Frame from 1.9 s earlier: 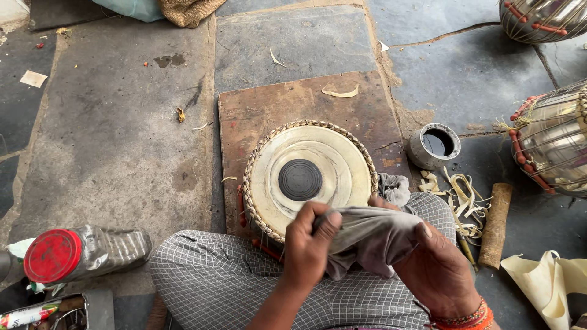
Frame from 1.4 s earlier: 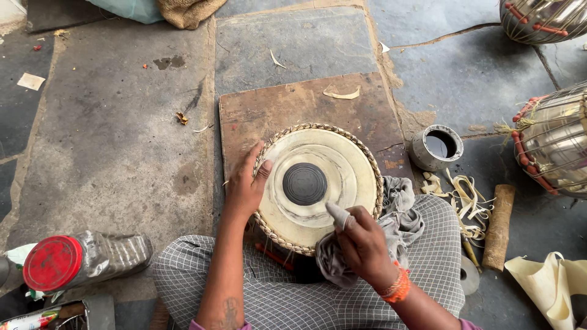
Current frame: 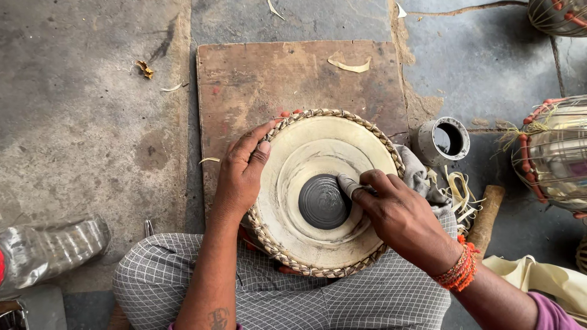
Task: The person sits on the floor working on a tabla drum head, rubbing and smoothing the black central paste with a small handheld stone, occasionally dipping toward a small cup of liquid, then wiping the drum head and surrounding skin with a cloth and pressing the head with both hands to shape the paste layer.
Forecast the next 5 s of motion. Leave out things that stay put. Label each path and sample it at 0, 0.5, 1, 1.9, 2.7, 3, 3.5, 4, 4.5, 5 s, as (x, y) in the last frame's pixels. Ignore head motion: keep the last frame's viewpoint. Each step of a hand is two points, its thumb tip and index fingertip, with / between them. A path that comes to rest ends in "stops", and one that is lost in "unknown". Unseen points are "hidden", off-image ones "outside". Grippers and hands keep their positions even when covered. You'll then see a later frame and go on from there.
grey cloth rag: (404, 183) (416, 204) (464, 313) outside (406, 259) (377, 251) (354, 177) (371, 206) (400, 242) (394, 220)
left hand: (269, 143)/(271, 124) (267, 138)/(268, 123) (378, 223)/(372, 197) (433, 260)/(425, 269) (365, 250)/(354, 238) (267, 142)/(260, 122) (269, 148)/(270, 124) (265, 148)/(265, 127) (267, 142)/(266, 121) (270, 143)/(270, 120)
right hand: (368, 209)/(349, 187) (367, 231)/(355, 213) (465, 293)/(420, 281) (441, 319)/(416, 273) (416, 230)/(403, 206) (358, 209)/(359, 199) (365, 187)/(345, 173) (381, 221)/(365, 203) (363, 255)/(347, 240) (341, 208)/(320, 196)

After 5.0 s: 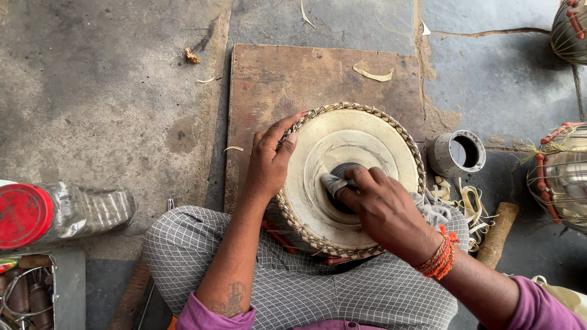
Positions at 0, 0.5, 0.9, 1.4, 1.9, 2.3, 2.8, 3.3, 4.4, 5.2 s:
grey cloth rag: (413, 209) (386, 190) (431, 228) (427, 213) (424, 235) (419, 248) (425, 275) stops
left hand: (296, 137)/(298, 116) (296, 138)/(298, 118) (293, 136)/(294, 117) (287, 139)/(288, 120) (260, 152)/(256, 133) (158, 271)/(153, 260) (171, 251)/(157, 243) (269, 147)/(254, 120) (321, 123)/(322, 106) (320, 120)/(322, 104)
right hand: (359, 202)/(339, 190) (393, 203)/(381, 191) (383, 247)/(367, 229) (347, 188)/(334, 181) (425, 227)/(418, 216) (409, 283)/(403, 283) (415, 302)/(407, 305) (421, 234)/(423, 213) (347, 166)/(337, 95) (354, 167)/(342, 100)

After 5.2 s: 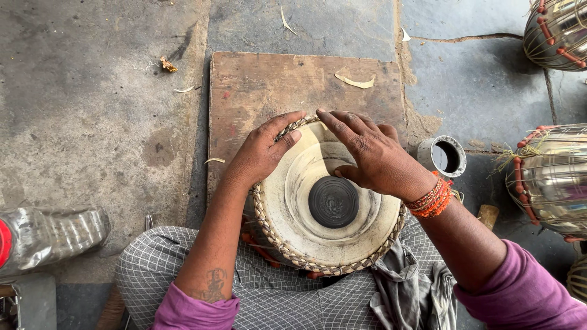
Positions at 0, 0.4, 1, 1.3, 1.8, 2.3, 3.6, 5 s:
left hand: (301, 131)/(303, 114) (302, 131)/(301, 113) (309, 142)/(303, 114) (310, 145)/(304, 117) (309, 143)/(303, 116) (310, 143)/(303, 115) (307, 137)/(297, 117) (292, 194)/(271, 140)
right hand: (337, 177)/(322, 110) (346, 180)/(331, 114) (330, 174)/(325, 104) (338, 179)/(323, 109) (341, 177)/(332, 111) (347, 178)/(346, 112) (360, 187)/(376, 125) (364, 181)/(395, 144)

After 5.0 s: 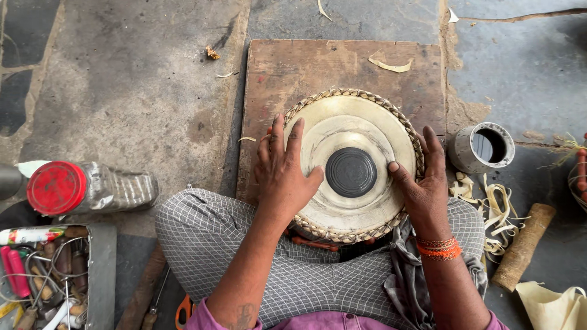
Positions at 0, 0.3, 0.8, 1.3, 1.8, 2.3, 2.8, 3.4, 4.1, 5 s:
left hand: (318, 175)/(299, 121) (315, 170)/(295, 115) (315, 165)/(293, 109) (319, 161)/(297, 98) (319, 163)/(304, 98) (319, 165)/(307, 99) (320, 161)/(308, 97) (333, 153)/(328, 89) (316, 168)/(310, 105) (319, 143)/(296, 88)
right hand: (390, 165)/(428, 128) (386, 166)/(423, 128) (384, 166)/(419, 129) (383, 167)/(416, 131) (382, 168)/(413, 133) (382, 169)/(414, 133) (381, 169)/(413, 134) (383, 171)/(414, 137) (381, 169)/(413, 132) (383, 154)/(405, 108)

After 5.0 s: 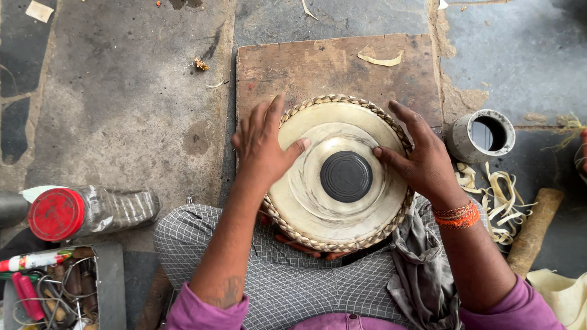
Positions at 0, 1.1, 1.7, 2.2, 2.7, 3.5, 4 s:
tabla drum with cream head and black centre: (338, 173) (349, 179) (351, 180) (349, 181) stops
left hand: (311, 146)/(283, 93) (327, 137)/(322, 100) (325, 136)/(314, 103) (328, 137)/(324, 98) (332, 145)/(327, 102) stops
right hand: (376, 152)/(393, 104) (373, 157)/(365, 86) (392, 170)/(391, 101) (363, 139)/(378, 59) (353, 152)/(328, 76) (361, 155)/(327, 89) (369, 154)/(338, 85)

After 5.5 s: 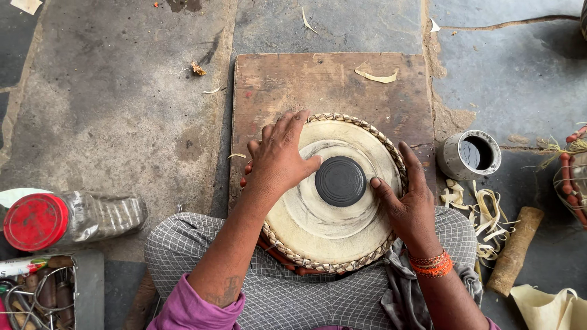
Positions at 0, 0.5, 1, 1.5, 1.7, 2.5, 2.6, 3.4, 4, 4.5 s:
left hand: (318, 165)/(302, 111) (319, 164)/(313, 101) (320, 166)/(322, 104) (325, 161)/(325, 103) (328, 153)/(314, 106) (308, 164)/(292, 114) (307, 163)/(291, 111) (304, 162)/(287, 112) (301, 160)/(285, 114) (306, 159)/(296, 111)
right hand: (372, 181)/(403, 143) (369, 183)/(399, 145) (367, 186)/(396, 148) (367, 183)/(395, 147) (370, 169)/(397, 130) (394, 165)/(411, 141) (387, 169)/(408, 140) (381, 172)/(401, 144) (379, 166)/(398, 135) (380, 168)/(396, 139)

